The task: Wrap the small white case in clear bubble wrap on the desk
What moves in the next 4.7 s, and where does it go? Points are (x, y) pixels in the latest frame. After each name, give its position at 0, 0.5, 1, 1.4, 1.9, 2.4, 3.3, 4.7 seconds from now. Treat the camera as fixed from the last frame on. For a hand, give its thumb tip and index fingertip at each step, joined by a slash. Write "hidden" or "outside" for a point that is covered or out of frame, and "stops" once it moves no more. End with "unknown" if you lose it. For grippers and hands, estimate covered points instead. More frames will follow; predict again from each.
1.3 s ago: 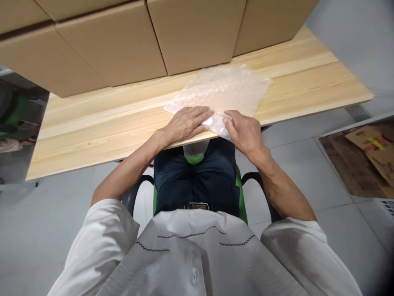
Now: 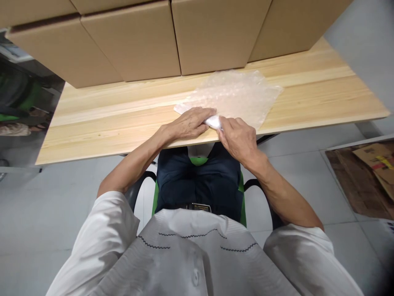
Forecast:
small white case: (213, 122) (217, 120) (221, 112) (220, 111) (219, 111) (223, 115) (227, 115) (221, 109)
left hand: (206, 126)/(218, 114) (208, 122)/(209, 121) (202, 102)/(199, 103) (194, 101)/(191, 103) (187, 103)/(186, 103) (224, 124)/(230, 103) (223, 122)/(229, 105) (213, 108)/(198, 112)
right hand: (221, 130)/(218, 120) (226, 123)/(223, 124) (232, 113)/(231, 118) (236, 112)/(231, 115) (235, 112)/(231, 112) (233, 112)/(230, 112) (235, 118)/(226, 107) (235, 110)/(238, 117)

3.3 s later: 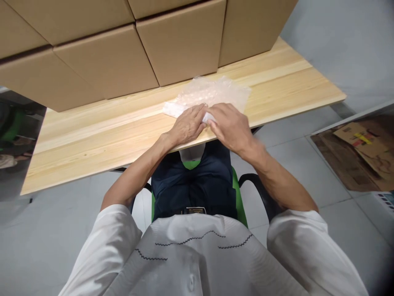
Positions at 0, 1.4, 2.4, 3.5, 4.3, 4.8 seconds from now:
small white case: (207, 118) (201, 114) (202, 114) (205, 112) (208, 116) (209, 117)
clear bubble wrap sheet: (209, 99) (205, 106) (204, 107) (207, 107) stops
left hand: (206, 124)/(209, 108) (192, 114)/(180, 119) (186, 109)/(178, 112) (196, 112)/(192, 93) (220, 126)/(218, 112) (209, 125)/(213, 107)
right hand: (213, 120)/(204, 111) (213, 112)/(217, 119) (225, 104)/(225, 111) (228, 109)/(229, 116) (233, 108)/(229, 111) (213, 123)/(207, 112)

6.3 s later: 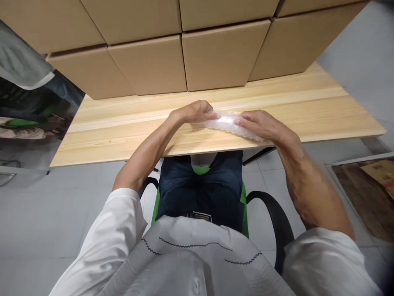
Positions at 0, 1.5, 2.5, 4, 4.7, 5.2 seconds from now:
clear bubble wrap sheet: (229, 123) (218, 115) (229, 122) (222, 117) stops
left hand: (217, 117)/(205, 121) (194, 98)/(193, 93) (242, 128)/(235, 119) (213, 124)/(212, 112) (221, 126)/(224, 104) (218, 122)/(219, 106)
right hand: (235, 121)/(244, 127) (241, 115)/(244, 117) (268, 119)/(265, 128) (233, 127)/(232, 112) (230, 127)/(230, 112) (226, 123)/(226, 111)

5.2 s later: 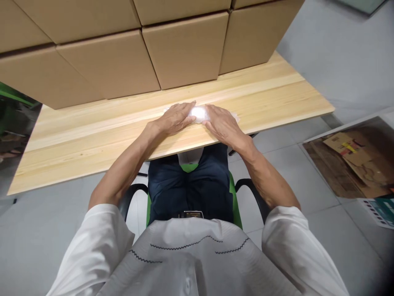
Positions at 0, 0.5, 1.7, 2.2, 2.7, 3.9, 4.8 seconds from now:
small white case: (198, 113) (199, 114) (189, 115) (185, 116) (182, 116) (180, 105) (167, 100)
clear bubble wrap sheet: (199, 114) (199, 114) (191, 116) (192, 118) (191, 118) (181, 107) (170, 112)
left hand: (196, 119)/(195, 103) (193, 122)/(194, 107) (181, 118)/(184, 115) (178, 119)/(182, 116) (176, 118)/(181, 116) (175, 109)/(179, 103) (167, 93)/(171, 94)
right hand: (204, 120)/(203, 107) (205, 120)/(206, 106) (191, 122)/(191, 108) (188, 119)/(185, 112) (186, 112)/(183, 111) (182, 116)/(183, 99) (163, 103)/(171, 97)

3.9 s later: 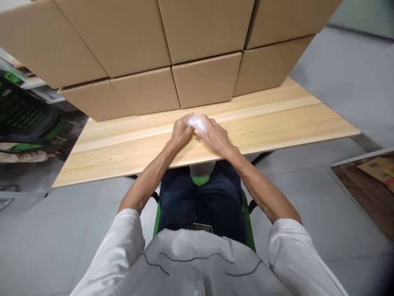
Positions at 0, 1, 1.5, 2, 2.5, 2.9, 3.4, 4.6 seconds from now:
small white case: (196, 122) (186, 118) (191, 119) (191, 121) stops
clear bubble wrap sheet: (198, 123) (187, 127) (193, 127) stops
left hand: (192, 124)/(195, 120) (186, 112)/(189, 113) (194, 119)/(192, 121) (186, 109)/(184, 112) (191, 119)/(188, 110) (191, 120)/(188, 110) (194, 122)/(191, 110) (152, 102)/(166, 101)
right hand: (197, 131)/(200, 116) (183, 119)/(189, 115) (190, 118)/(194, 121) unknown

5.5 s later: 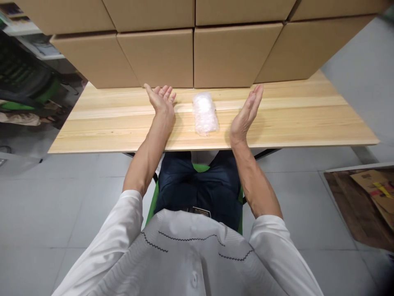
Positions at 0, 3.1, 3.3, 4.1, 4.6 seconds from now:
right hand: (242, 96)/(239, 75) (203, 115)/(204, 108) (206, 114)/(209, 104) (210, 112)/(207, 104) (212, 117)/(209, 107)

